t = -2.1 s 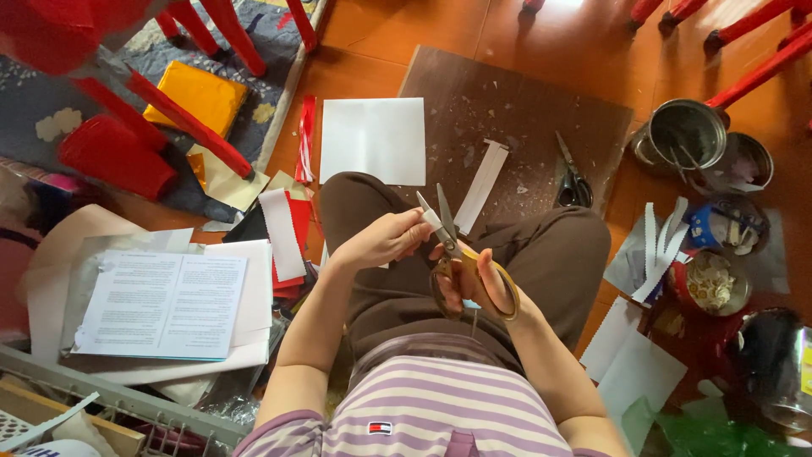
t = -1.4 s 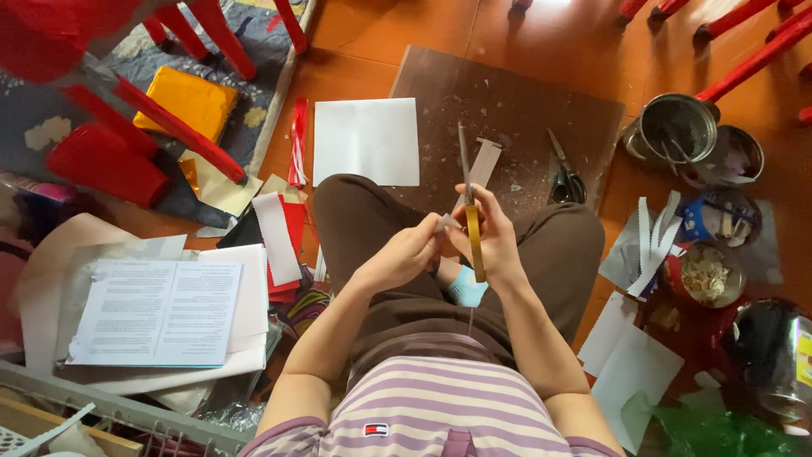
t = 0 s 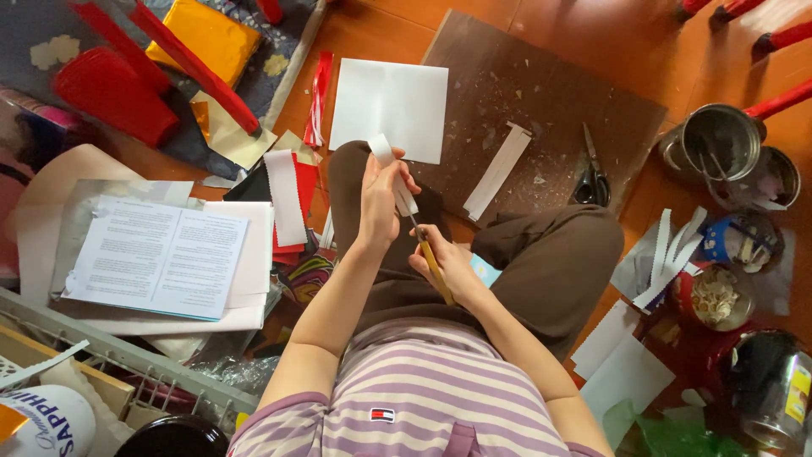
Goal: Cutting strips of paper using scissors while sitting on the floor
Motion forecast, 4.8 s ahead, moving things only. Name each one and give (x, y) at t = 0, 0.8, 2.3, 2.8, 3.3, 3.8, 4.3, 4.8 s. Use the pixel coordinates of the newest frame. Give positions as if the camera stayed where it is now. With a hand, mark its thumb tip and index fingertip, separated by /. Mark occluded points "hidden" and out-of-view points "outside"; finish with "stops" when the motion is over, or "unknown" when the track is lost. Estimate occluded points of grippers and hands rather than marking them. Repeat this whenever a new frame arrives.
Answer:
gold-handled scissors: (424, 244) (424, 242) (429, 238) (430, 239) (430, 237) (436, 233) (442, 227) (466, 208)
white paper strip: (395, 175) (394, 174) (393, 171) (406, 200) (414, 222) (425, 217) (429, 216) (433, 182)
left hand: (394, 161)/(400, 154) (390, 156)/(400, 157) (385, 150)/(401, 153) (388, 150)/(402, 155) (390, 159)/(407, 163) (413, 170)/(411, 174) (436, 188)/(431, 186) (424, 196)/(429, 213)
right hand: (409, 261)/(412, 238) (409, 254)/(415, 237) (411, 248)/(420, 234) (413, 246)/(422, 238) (412, 244)/(421, 238) (420, 237)/(424, 227) (425, 232)/(430, 225) (454, 214)/(447, 201)

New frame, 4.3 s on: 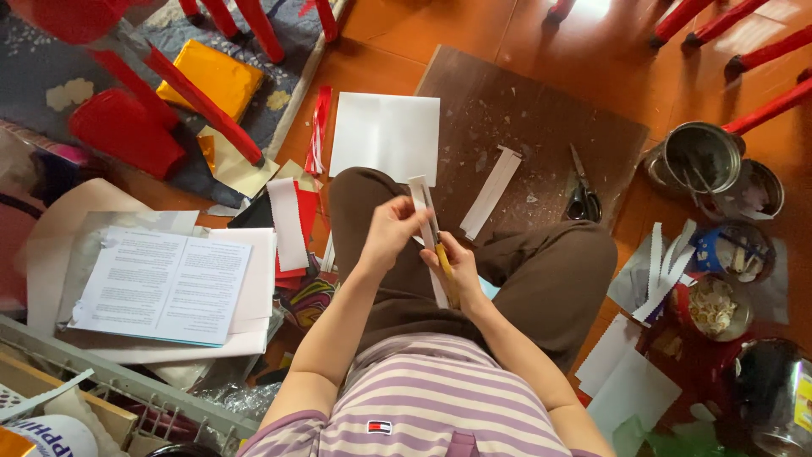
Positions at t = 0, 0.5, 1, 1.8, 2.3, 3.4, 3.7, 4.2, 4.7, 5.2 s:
gold-handled scissors: (439, 246) (462, 226) (420, 250) (422, 252) (426, 255) (434, 251) (435, 249) (437, 243) (439, 245) (450, 238)
white paper strip: (426, 235) (428, 203) (395, 182) (398, 195) (391, 187) (415, 202) (424, 219) (432, 220) (433, 221) (371, 189)
left hand: (432, 208)/(427, 207) (421, 216)/(426, 232) (375, 158)/(396, 169) (378, 166)/(396, 174) (376, 158)/(390, 168) (399, 172)/(395, 175) (412, 183)/(409, 186) (424, 188)/(420, 192) (422, 191)/(420, 191) (334, 177)/(339, 181)
right hand: (423, 251)/(428, 245) (450, 233)/(442, 221) (412, 268)/(410, 246) (408, 264)/(414, 253) (410, 267)/(419, 253) (414, 258)/(423, 249) (417, 253)/(429, 254) (422, 247)/(426, 237) (422, 249)/(430, 247) (440, 246)/(439, 235)

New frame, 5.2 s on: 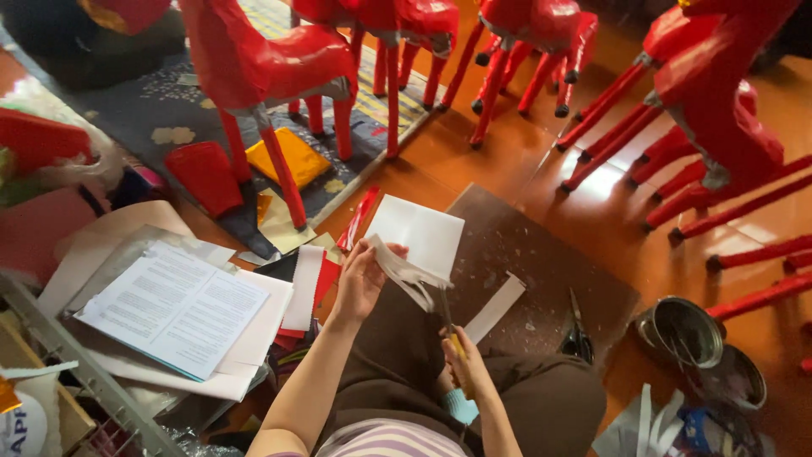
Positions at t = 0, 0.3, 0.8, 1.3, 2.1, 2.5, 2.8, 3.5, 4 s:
gold-handled scissors: (453, 335) (461, 332) (499, 325) (493, 332) (496, 338) (508, 328) (564, 327) (561, 319) (560, 315)
white paper strip: (403, 268) (411, 338) (443, 345) (338, 258) (333, 282) (353, 273) stops
white paper strip: (492, 310) (492, 310) (492, 310) (492, 310) (492, 310) (492, 310) (492, 310) (481, 325) (492, 307)
left hand: (378, 249)/(381, 253) (431, 307)/(426, 310) (445, 352)/(450, 345) (373, 279)/(377, 270) (341, 306)/(345, 292) (338, 292)/(340, 289) (443, 276)/(447, 269) (524, 282)/(524, 280) (504, 304)/(505, 301)
right hand: (443, 339)/(444, 330) (450, 341)/(443, 334) (478, 336)/(480, 319) (483, 328)/(483, 326) (485, 332)/(486, 330) (501, 320)/(497, 321) (558, 317)/(552, 319) (555, 308)/(552, 309) (553, 308)/(551, 306)

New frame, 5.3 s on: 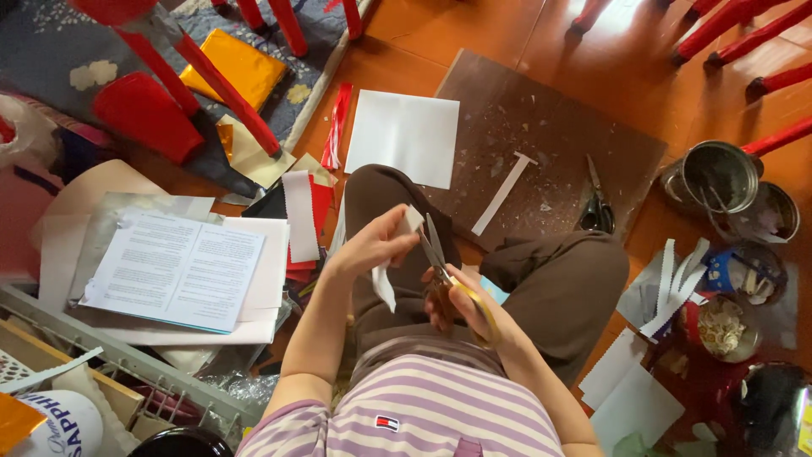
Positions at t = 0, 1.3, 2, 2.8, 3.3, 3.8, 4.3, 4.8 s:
gold-handled scissors: (448, 278) (478, 227) (497, 225) (425, 263) stops
white paper strip: (393, 254) (399, 263) (426, 195) (386, 192) (373, 175) (365, 161) stops
left hand: (419, 240)/(416, 236) (432, 247)/(435, 258) (412, 223)/(427, 229) (383, 179)/(397, 177) (362, 166)/(384, 168) (359, 165)/(385, 170) (361, 167)/(385, 172) (361, 163)/(382, 166)
right hand: (451, 288)/(422, 276) (447, 254)/(458, 220) (485, 229)/(480, 221) (413, 279)/(412, 257) (408, 287)/(412, 263) (425, 286)/(405, 261) (425, 285)/(404, 262) (412, 280)/(418, 266)

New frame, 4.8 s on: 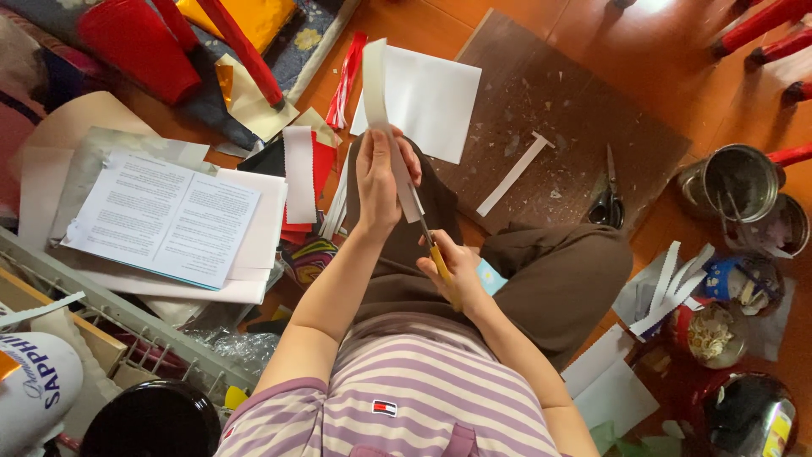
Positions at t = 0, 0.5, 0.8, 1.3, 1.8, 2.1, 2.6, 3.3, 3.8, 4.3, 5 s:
gold-handled scissors: (433, 246) (433, 241) (435, 241) (433, 241) (437, 238) (439, 236) (441, 230) (447, 228) (455, 220) (446, 228) (437, 228)
white paper strip: (383, 131) (397, 159) (400, 155) (404, 178) (413, 192) (419, 196) (429, 215) (436, 211) (426, 212) (418, 167) (406, 147)
left hand: (376, 129)/(399, 135) (383, 127)/(405, 134) (390, 135)/(409, 140) (381, 131)/(402, 138) (395, 137)/(415, 145) (408, 148)/(403, 151) (424, 164)/(418, 167) (440, 178)/(435, 179) (442, 195)/(441, 202) (415, 133)/(428, 147) (395, 120)/(410, 129)
right hand: (416, 259)/(423, 245) (416, 255)/(427, 239) (416, 251)/(429, 240) (417, 251)/(427, 242) (421, 246)/(427, 236) (423, 245)/(428, 229) (427, 239)/(431, 223) (430, 229)/(438, 227) (439, 224)/(438, 217) (439, 236)/(429, 220) (425, 242)/(425, 219)

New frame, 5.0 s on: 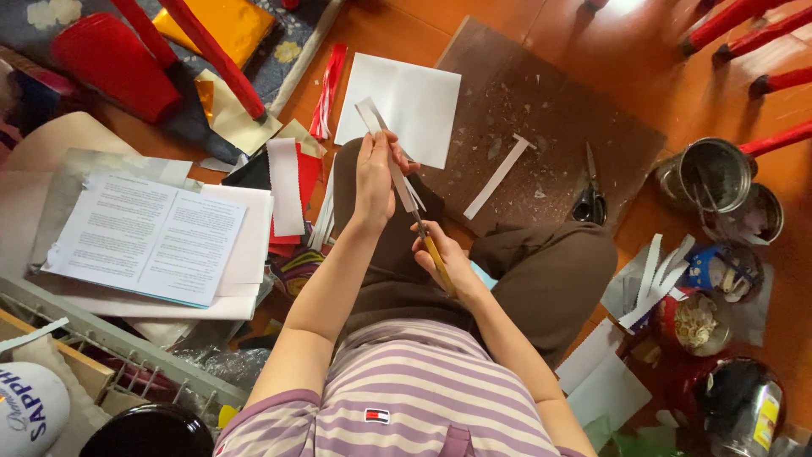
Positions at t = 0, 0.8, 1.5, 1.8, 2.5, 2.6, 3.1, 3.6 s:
white paper strip: (392, 159) (395, 162) (404, 165) (402, 169) (412, 178) (412, 188) (430, 205) (435, 209)
left hand: (379, 133)/(395, 141) (379, 138)/(395, 147) (392, 150)/(409, 161) (387, 137)/(403, 149) (399, 145)/(414, 157) (396, 140)/(410, 151) (415, 150)/(426, 162) (427, 170)/(424, 174)
right hand: (416, 251)/(414, 229) (408, 255)/(414, 229) (410, 245)/(419, 233) (411, 251)/(421, 235) (416, 246)/(425, 240) (417, 249)/(427, 242) (419, 245)/(428, 238) (424, 243)/(433, 236)

